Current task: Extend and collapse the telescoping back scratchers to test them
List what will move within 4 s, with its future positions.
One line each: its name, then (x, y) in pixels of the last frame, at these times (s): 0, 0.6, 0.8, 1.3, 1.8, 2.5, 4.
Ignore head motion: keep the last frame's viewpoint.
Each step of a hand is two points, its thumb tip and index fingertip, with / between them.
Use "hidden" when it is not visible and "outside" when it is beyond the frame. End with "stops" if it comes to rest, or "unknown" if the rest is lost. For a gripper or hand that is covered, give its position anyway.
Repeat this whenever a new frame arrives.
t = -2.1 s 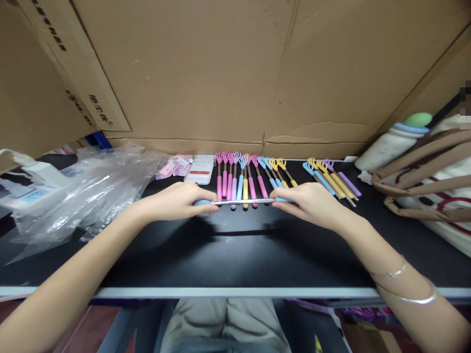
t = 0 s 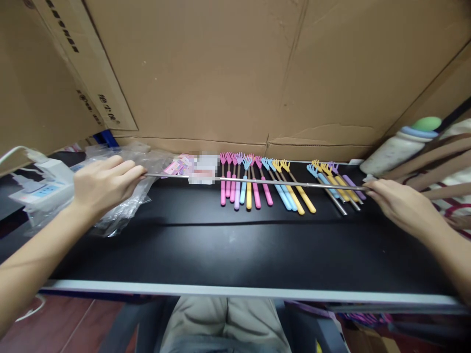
blue telescoping back scratcher: (255, 181) (256, 205) (256, 211) (253, 201) (253, 201) (253, 209) (254, 192)
left hand: (141, 174)/(135, 175) (231, 202)/(221, 205) (243, 207)/(234, 210) (238, 199)/(234, 199) (237, 201)/(227, 201) (226, 212)/(228, 203) (127, 186)/(133, 189)
right hand: (367, 194)/(364, 191) (283, 208)/(286, 211) (267, 211)/(271, 214) (259, 203)/(261, 199) (260, 207)/(263, 202) (274, 213)/(271, 210) (370, 202)/(369, 198)

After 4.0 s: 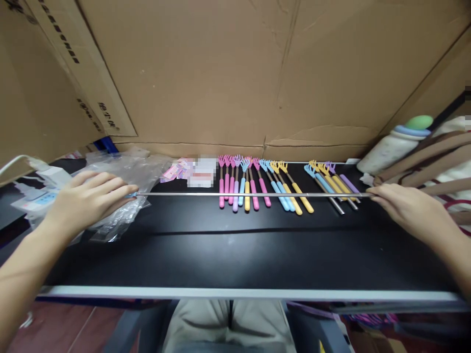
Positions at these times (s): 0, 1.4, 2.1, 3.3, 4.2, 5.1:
blue telescoping back scratcher: (252, 194) (257, 214) (249, 196) (255, 198) (254, 211) (250, 215)
left hand: (127, 191)/(133, 194) (242, 213)/(238, 211) (171, 197)/(159, 196) unknown
right hand: (367, 201)/(366, 196) (265, 217)/(267, 215) (326, 196)/(331, 195) (345, 206)/(352, 203) (259, 214)/(265, 214) (275, 218)/(272, 214)

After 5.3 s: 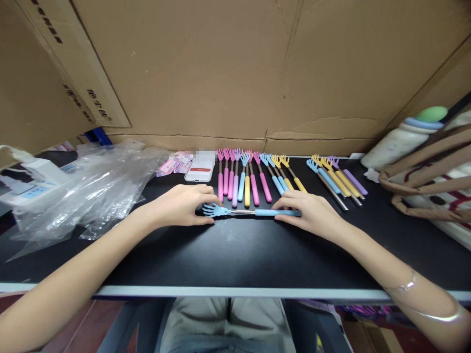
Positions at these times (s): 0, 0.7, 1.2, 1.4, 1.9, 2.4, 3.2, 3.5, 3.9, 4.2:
blue telescoping back scratcher: (251, 212) (251, 215) (251, 215) (251, 215) (245, 214) (245, 212) stops
left hand: (212, 219)/(219, 206) (210, 221)/(217, 205) (212, 221)/(213, 209) (212, 221)/(214, 208) (204, 218)/(207, 207) (204, 217)/(206, 207) (190, 192)/(199, 200) (190, 189)/(197, 196) stops
right hand: (277, 215)/(276, 211) (279, 221)/(278, 216) (281, 220)/(279, 216) (282, 220)/(280, 216) (294, 221)/(293, 218) (296, 213)/(298, 217) (293, 218)/(289, 214) stops

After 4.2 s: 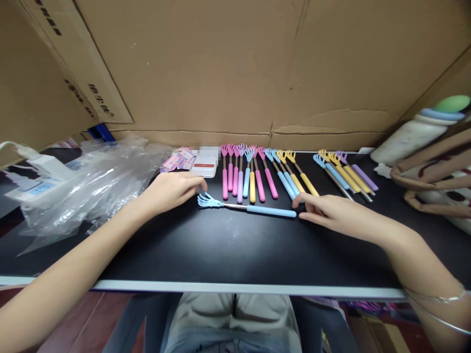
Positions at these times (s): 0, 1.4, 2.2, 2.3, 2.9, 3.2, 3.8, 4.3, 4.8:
left hand: (196, 185)/(202, 190) (198, 189)/(203, 192) stops

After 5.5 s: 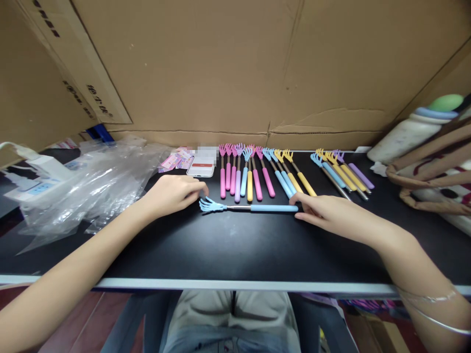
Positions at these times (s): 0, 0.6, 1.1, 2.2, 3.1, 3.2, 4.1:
blue telescoping back scratcher: (249, 208) (249, 208) (249, 208) (249, 208) (249, 212) (249, 212) (325, 160)
right hand: (296, 215)/(295, 208) (297, 214)/(295, 209) (297, 214)/(294, 209) (298, 214)/(294, 208) (272, 218)/(270, 213) (269, 217)/(266, 213) (331, 164)/(335, 162)

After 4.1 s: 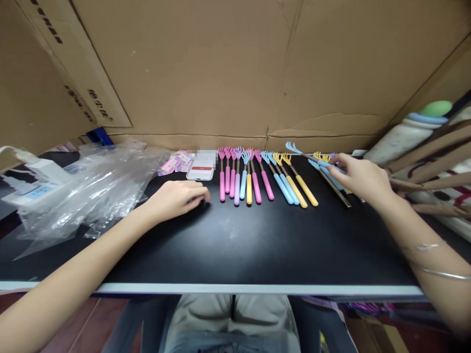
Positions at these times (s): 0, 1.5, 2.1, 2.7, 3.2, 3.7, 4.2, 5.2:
blue telescoping back scratcher: (322, 164) (313, 179) stops
blue back scratcher with loose handle: (330, 179) (327, 176) (326, 176) (327, 173) (327, 171) (328, 174) (330, 175) (282, 177)
right hand: (328, 168)/(332, 166) (324, 177)/(329, 174) (325, 183)/(324, 180) unknown

